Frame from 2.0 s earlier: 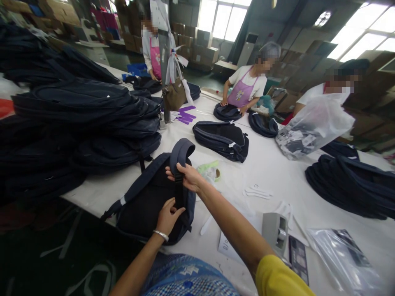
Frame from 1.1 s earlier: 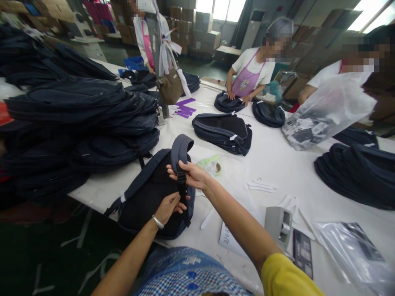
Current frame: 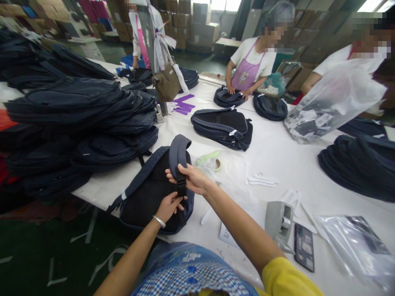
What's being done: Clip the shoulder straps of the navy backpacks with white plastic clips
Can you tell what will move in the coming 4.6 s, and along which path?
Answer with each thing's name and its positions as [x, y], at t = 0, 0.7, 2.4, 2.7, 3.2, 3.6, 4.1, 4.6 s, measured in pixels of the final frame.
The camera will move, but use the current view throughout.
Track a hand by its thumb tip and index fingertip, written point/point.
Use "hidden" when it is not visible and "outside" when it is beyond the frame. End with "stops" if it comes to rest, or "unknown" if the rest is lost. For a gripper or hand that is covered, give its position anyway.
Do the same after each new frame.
white plastic clip strip: [207, 215] [207, 215] [207, 215] [207, 215] [207, 215] [207, 215] [207, 215] [215, 219]
left hand: [183, 197]/[185, 195] [179, 202]/[182, 198] [169, 200]/[177, 201] [176, 204]/[179, 202] [178, 205]/[179, 203] [178, 212]/[177, 210] [168, 215]/[167, 212] [166, 217]/[166, 213]
right hand: [178, 166]/[174, 167] [182, 214]/[182, 209] unknown

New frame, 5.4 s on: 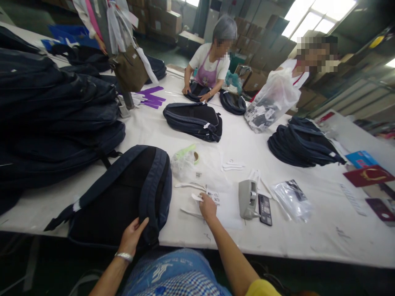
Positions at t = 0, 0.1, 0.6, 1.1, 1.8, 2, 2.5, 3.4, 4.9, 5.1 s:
white plastic clip strip: [196, 197] [196, 196] [183, 205] [188, 210] [183, 201] [179, 213] [172, 214] [132, 222] [133, 232] [133, 231]
white plastic clip strip: [193, 214] [193, 214] [182, 206] [181, 206] [166, 238] stops
left hand: [149, 219]/[148, 215] [149, 219]/[148, 215] [149, 218]/[148, 214] [149, 217]/[149, 214] [148, 217]/[148, 215] [148, 217]/[148, 215] [147, 218]/[148, 215] [145, 222]/[147, 218] [146, 226]/[138, 220] [145, 226]/[140, 222]
right hand: [202, 200]/[200, 195] [200, 201]/[198, 193] [193, 207]/[187, 201] [193, 211]/[190, 206] [180, 206]/[181, 198] [178, 205]/[173, 204] [171, 210]/[169, 213] [148, 214]/[146, 216] [155, 225]/[152, 227] [152, 227]/[145, 228]

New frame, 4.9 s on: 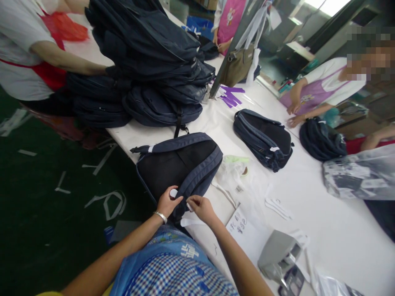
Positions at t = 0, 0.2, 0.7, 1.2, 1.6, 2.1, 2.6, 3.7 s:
left hand: [182, 197]/[178, 188] [182, 197]/[178, 191] [179, 199]/[178, 194] [177, 197]/[176, 196] [177, 198]/[176, 198] [177, 197]/[176, 196] [176, 196]/[174, 198] [172, 191]/[169, 194]
right hand: [190, 202]/[187, 202] [188, 203]/[182, 199] [180, 196]/[178, 196] [178, 197]/[178, 198] [178, 197]/[178, 199] [180, 198]/[180, 196] stops

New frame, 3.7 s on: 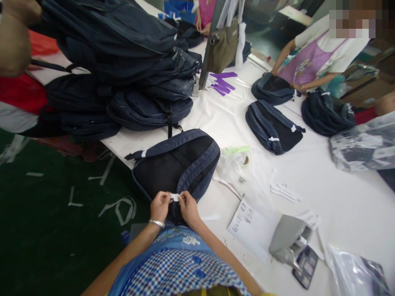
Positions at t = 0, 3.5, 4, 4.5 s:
navy backpack: [175, 169] [285, 141] stops
navy backpack: [111, 29] [111, 13] outside [120, 79]
white plastic clip strip: [175, 197] [317, 143] stops
left hand: [172, 194]/[170, 197] [124, 54]/[123, 27] outside [186, 43]/[212, 10]

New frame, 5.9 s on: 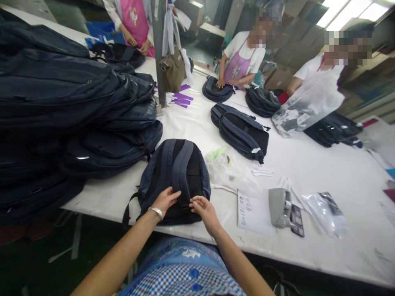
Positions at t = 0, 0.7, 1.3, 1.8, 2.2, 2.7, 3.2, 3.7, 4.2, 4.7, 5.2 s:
navy backpack: [175, 181] [191, 189] [202, 190] [193, 186] [200, 183] [197, 186] [201, 186] [198, 190] [205, 190] [202, 192] [196, 195]
left hand: [182, 192]/[180, 191] [220, 173]/[224, 176] [212, 138]/[218, 144] [194, 145]/[202, 147] [199, 145]/[206, 147] [177, 150]/[188, 148] [182, 157]/[190, 152] [200, 152]/[205, 150] [211, 174]/[215, 165] [210, 175]/[209, 168] [199, 162]/[194, 153]
right hand: [193, 203]/[193, 201] [208, 196]/[202, 199] [219, 196]/[215, 204] [206, 203]/[204, 209] [212, 200]/[206, 197] [206, 193]/[204, 189] [208, 191]/[206, 181] [203, 179]/[197, 175] [218, 171]/[211, 169] [212, 175]/[211, 179] [219, 177]/[217, 185]

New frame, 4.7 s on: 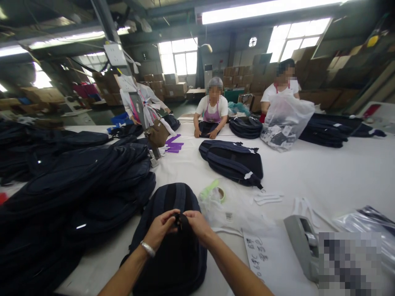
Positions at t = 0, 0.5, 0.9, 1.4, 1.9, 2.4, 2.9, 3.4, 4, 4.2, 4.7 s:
navy backpack: [170, 243] [163, 247] [161, 246] [162, 239] [163, 246] [159, 243] [160, 237] [160, 234] [157, 227] stops
left hand: [177, 220]/[179, 211] [162, 208]/[163, 200] [156, 185]/[156, 175] [159, 174]/[160, 164] [165, 206]/[168, 193] [170, 224]/[171, 212] [165, 219]/[168, 210] [177, 223]/[178, 213] [184, 231]/[185, 217] [186, 233]/[187, 218] [186, 235]/[188, 221]
right hand: [180, 219]/[181, 224] [188, 220]/[191, 229] [185, 232]/[181, 222] [183, 230]/[182, 215] [176, 216]/[173, 216] [187, 230]/[188, 237] [204, 240]/[207, 252] [184, 222]/[185, 234] [191, 224]/[190, 222] [191, 226]/[189, 223] [187, 228]/[189, 232]

